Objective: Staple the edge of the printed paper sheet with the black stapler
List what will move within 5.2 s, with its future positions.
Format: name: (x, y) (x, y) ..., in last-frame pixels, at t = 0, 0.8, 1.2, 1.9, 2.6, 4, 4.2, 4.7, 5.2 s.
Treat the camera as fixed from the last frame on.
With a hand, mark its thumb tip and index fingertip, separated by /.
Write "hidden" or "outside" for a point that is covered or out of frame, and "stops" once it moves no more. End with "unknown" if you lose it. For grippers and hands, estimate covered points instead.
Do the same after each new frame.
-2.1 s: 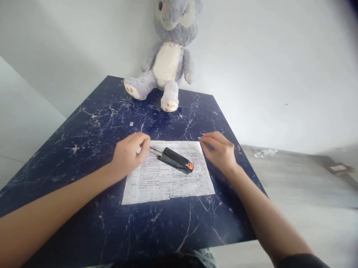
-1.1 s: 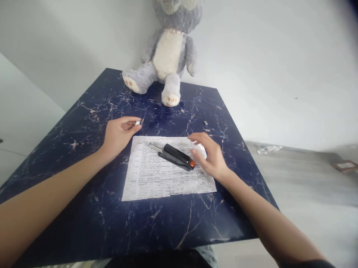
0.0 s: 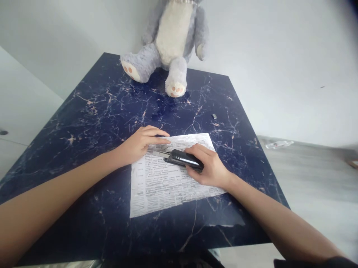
black stapler with orange button: (185, 159) (204, 142) (208, 142) (193, 155) (189, 157) (192, 157) (194, 158) (180, 167) (208, 149)
printed paper sheet: (173, 174) (175, 172) (175, 172) (175, 172) (175, 172) (175, 172) (175, 172) (173, 177) (202, 159)
left hand: (149, 140)/(170, 146) (158, 139)/(162, 140) (153, 131)/(158, 131) (155, 134)/(165, 130) (165, 153)/(171, 152) (163, 153)/(172, 155) (159, 153)/(172, 159) (164, 154)/(168, 156) (161, 146)/(163, 148)
right hand: (191, 166)/(184, 158) (204, 148)/(206, 141) (208, 146)/(213, 139) (196, 158)/(193, 152) (195, 161)/(189, 154) (197, 160)/(192, 154) (197, 160)/(192, 156) (179, 172)/(176, 163) (209, 161)/(210, 151)

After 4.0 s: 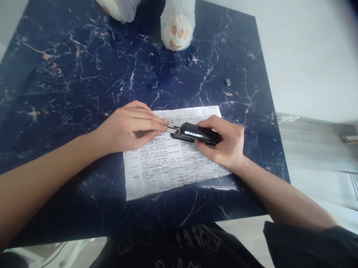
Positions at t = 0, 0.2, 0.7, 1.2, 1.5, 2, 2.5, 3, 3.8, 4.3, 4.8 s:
black stapler with orange button: (196, 135) (197, 137) (180, 148) (215, 125) (220, 129) (220, 129) (138, 122) (177, 133) (242, 99) (236, 96) (236, 97)
printed paper sheet: (175, 153) (175, 153) (172, 158) (207, 137) (207, 137) (199, 126) (139, 138) (170, 146) (180, 144) (177, 141) (180, 142)
left hand: (159, 132)/(171, 133) (154, 131)/(171, 139) (161, 132)/(166, 135) (156, 122)/(158, 125) (156, 121)/(156, 124) (85, 68)/(115, 79) unknown
right hand: (202, 140)/(197, 133) (203, 140)/(197, 135) (179, 155)/(177, 145) (217, 141)/(219, 128) (223, 112)/(222, 95) (203, 99)/(207, 77) (121, 108)/(111, 78) (171, 117)/(167, 92) (235, 113)/(240, 106) (231, 107)/(237, 102) (229, 104)/(238, 98)

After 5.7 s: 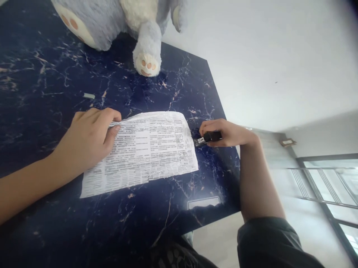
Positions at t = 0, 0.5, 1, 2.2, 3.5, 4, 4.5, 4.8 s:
black stapler with orange button: (210, 138) (208, 139) (209, 139) (199, 141) (189, 140) (188, 138) (209, 119) (166, 136)
left hand: (117, 127)/(120, 122) (135, 151)/(152, 144) (137, 153)/(152, 140) (141, 161)/(153, 137) (142, 164)/(155, 143) (141, 163)/(154, 142) (142, 164)/(154, 141) (123, 125)/(135, 120)
right hand: (208, 145)/(204, 141) (202, 147)/(202, 144) (205, 148)/(206, 142) (190, 147)/(190, 141) (184, 127)/(191, 139) (182, 129)/(183, 137) (206, 124)/(209, 121) (162, 144)/(170, 140)

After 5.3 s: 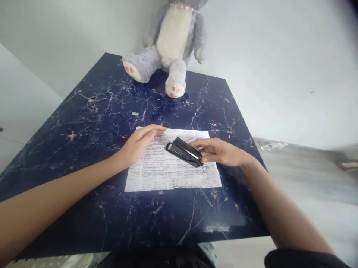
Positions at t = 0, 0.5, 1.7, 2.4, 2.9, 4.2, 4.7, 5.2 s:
small strip of staples: (135, 114) (135, 114) (135, 114) (144, 120) (151, 125) hidden hidden hidden
left hand: (158, 129)/(166, 130) (155, 125)/(164, 127) (171, 189)/(179, 196) (136, 122)/(140, 120) (151, 128)/(152, 125) (164, 147)/(165, 151) (164, 145)/(166, 146) (162, 143)/(166, 146)
right hand: (200, 162)/(186, 149) (185, 160)/(171, 145) (179, 186)/(169, 196) (215, 126)/(211, 122) (190, 150)/(187, 137) (184, 159)/(179, 147) stops

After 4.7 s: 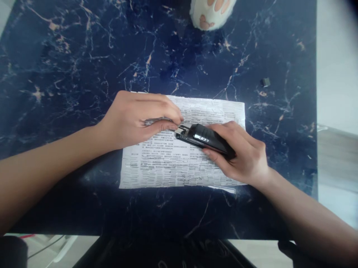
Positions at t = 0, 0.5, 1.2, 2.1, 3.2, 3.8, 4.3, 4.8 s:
black stapler with orange button: (207, 140) (208, 141) (209, 145) (210, 149) (213, 151) (193, 150) (241, 113) (255, 123)
printed paper sheet: (183, 146) (183, 146) (183, 146) (183, 146) (183, 146) (183, 146) (183, 146) (238, 140)
left hand: (179, 126)/(182, 127) (175, 122)/(182, 128) (173, 131)/(180, 138) (175, 130)/(185, 136) (156, 127)/(188, 141) (177, 136)/(170, 139) (172, 124)/(158, 133) (139, 89)/(122, 117)
right hand: (206, 148)/(203, 132) (206, 148)/(203, 133) (207, 149)/(204, 133) (208, 149)/(203, 131) (223, 144)/(209, 126) (201, 170)/(198, 149) (240, 125)/(251, 112) (252, 134)/(259, 126)

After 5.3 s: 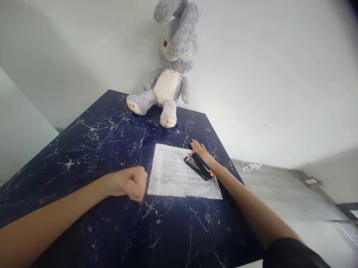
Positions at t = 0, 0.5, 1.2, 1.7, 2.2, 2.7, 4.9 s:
black stapler with orange button: (200, 166) (130, 168) (184, 183) (189, 174) (210, 169) (205, 173) (199, 176)
printed paper sheet: (182, 173) (104, 189) (164, 196) (164, 196) (160, 190) (156, 190) (156, 190)
left hand: (143, 194)/(122, 186) outside (159, 165)/(154, 177) (164, 180)/(166, 165) (157, 173)/(161, 166) (157, 176)/(164, 168) (152, 180)/(156, 172)
right hand: (187, 153)/(186, 144) (120, 156)/(116, 140) (186, 163)/(181, 159) (192, 178)/(190, 171) (215, 173)/(207, 169) (202, 174)/(198, 170) (198, 169)/(197, 177)

